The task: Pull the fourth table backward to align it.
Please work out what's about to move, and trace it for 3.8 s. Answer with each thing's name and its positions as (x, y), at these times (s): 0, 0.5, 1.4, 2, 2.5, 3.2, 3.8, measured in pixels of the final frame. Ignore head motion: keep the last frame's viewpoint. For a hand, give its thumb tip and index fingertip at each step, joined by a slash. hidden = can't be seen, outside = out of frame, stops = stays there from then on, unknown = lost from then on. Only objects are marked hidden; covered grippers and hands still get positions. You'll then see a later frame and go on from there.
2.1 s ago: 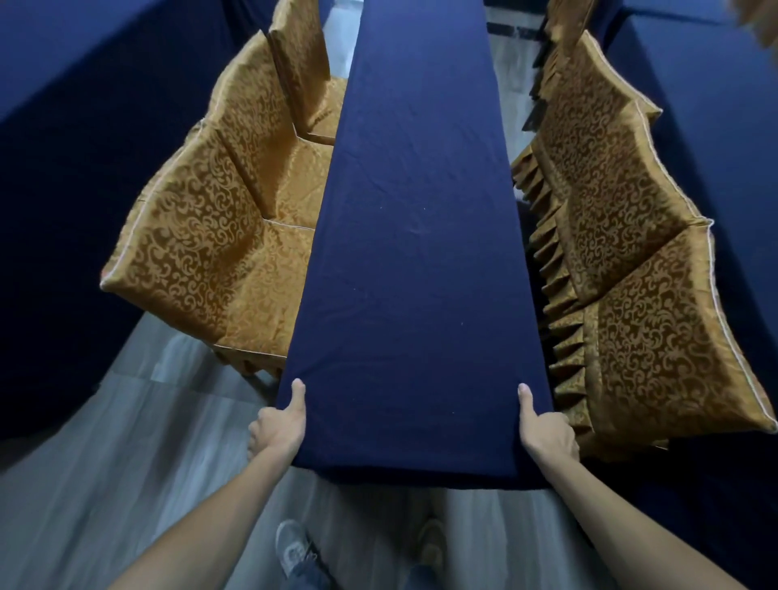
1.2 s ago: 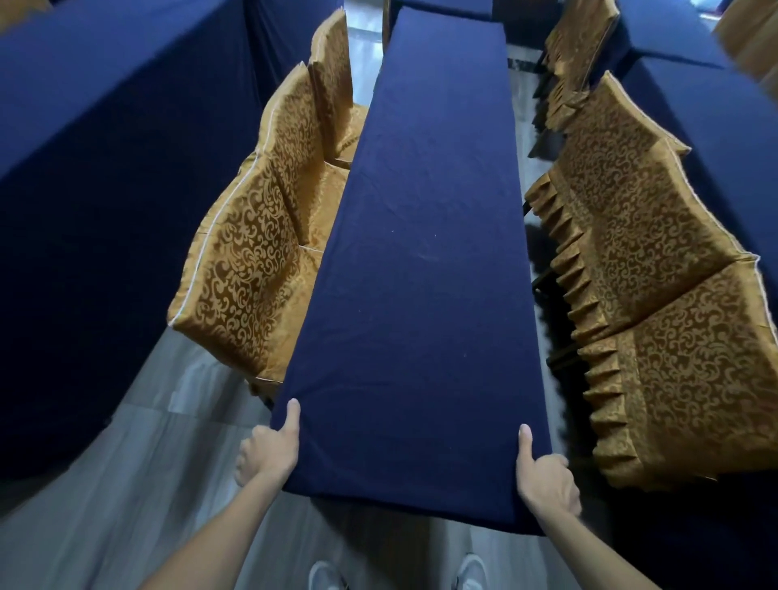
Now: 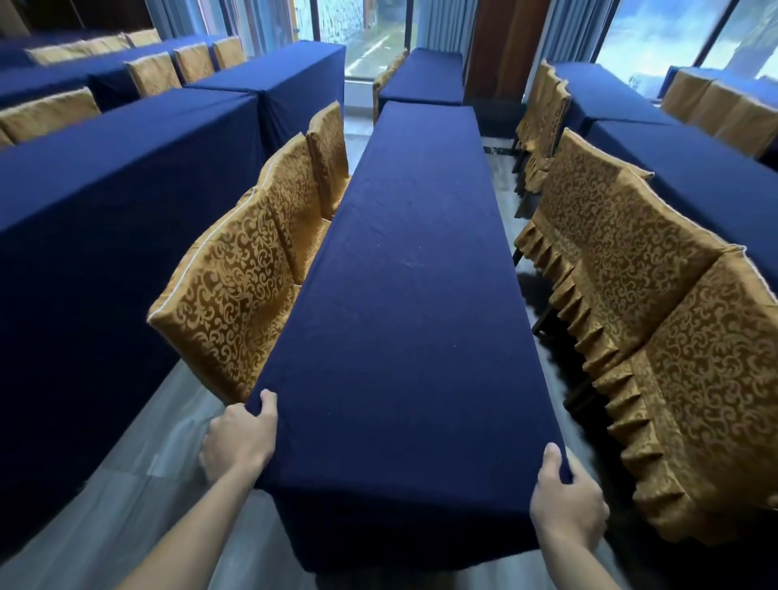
long table with navy cloth: (416, 265) (426, 279) (423, 264) (409, 252) (411, 248) (411, 270) (406, 259)
left hand: (263, 391)/(247, 423) (256, 388)/(241, 420) (258, 359)/(246, 397) (261, 366)/(251, 386) (271, 351)/(254, 383) (263, 386)/(247, 421) (268, 407)/(249, 422)
right hand: (555, 449)/(557, 452) (557, 443)/(562, 442) (540, 415)/(548, 414) (548, 409)/(544, 419) (543, 407)/(550, 428) (562, 432)/(564, 456) (565, 425)/(574, 457)

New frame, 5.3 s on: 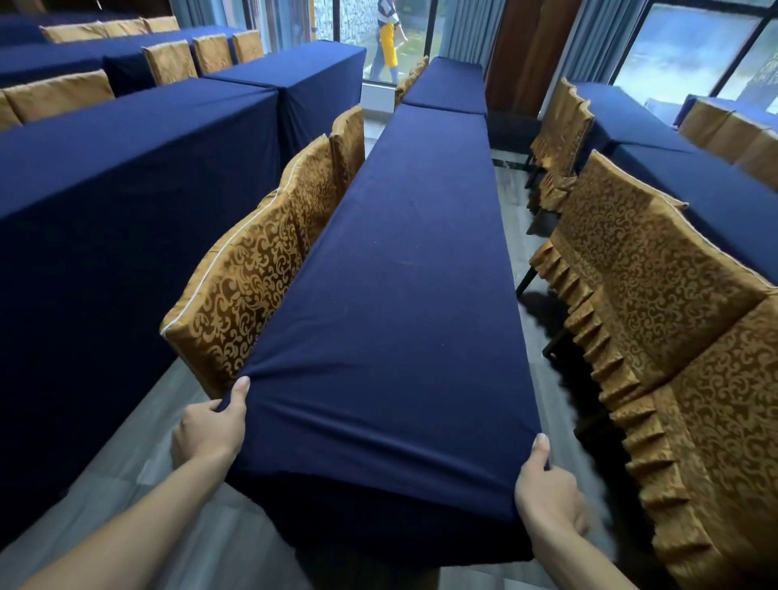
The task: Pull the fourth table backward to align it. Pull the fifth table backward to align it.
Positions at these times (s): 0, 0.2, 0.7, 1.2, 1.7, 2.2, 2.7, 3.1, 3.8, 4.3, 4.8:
left hand: (239, 376)/(241, 418) (247, 378)/(247, 423) (250, 379)/(247, 418) (248, 381)/(242, 414) (247, 376)/(241, 417) (251, 382)/(239, 415) (321, 437)/(294, 377) outside/(557, 434) unknown
right hand: (550, 438)/(545, 481) (556, 439)/(552, 484) (558, 443)/(559, 479) (558, 446)/(558, 481) (564, 443)/(552, 495) (571, 453)/(560, 491) (564, 481)/(591, 461) outside unknown

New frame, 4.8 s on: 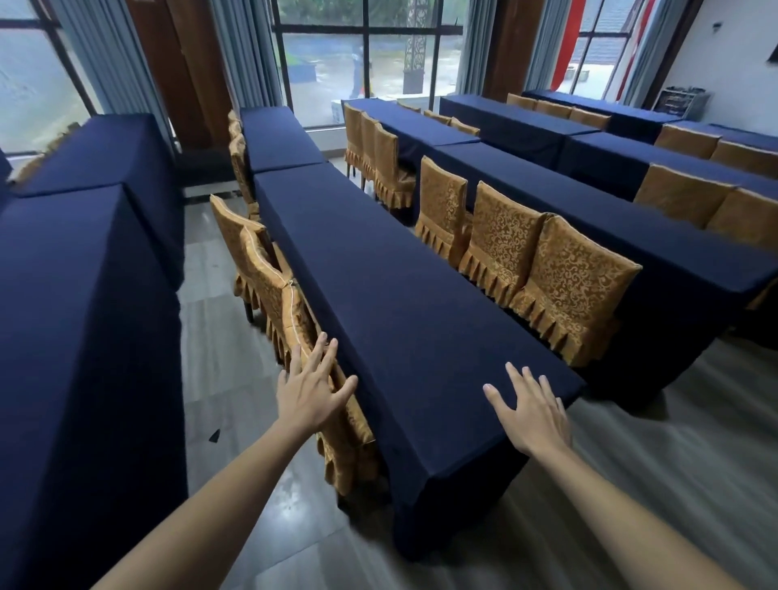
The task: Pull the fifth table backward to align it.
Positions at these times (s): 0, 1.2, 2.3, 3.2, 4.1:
long table with navy cloth: (377, 280) (402, 286) (420, 298) (400, 297) (415, 303)
left hand: (355, 375)/(333, 339) (433, 417)/(403, 404) (416, 447)/(405, 432) (367, 433)/(356, 418) (405, 425)/(388, 401)
right hand: (489, 387)/(512, 364) (539, 346)/(543, 342) (559, 362)/(559, 363) (526, 359)/(520, 369) (508, 378)/(508, 354)

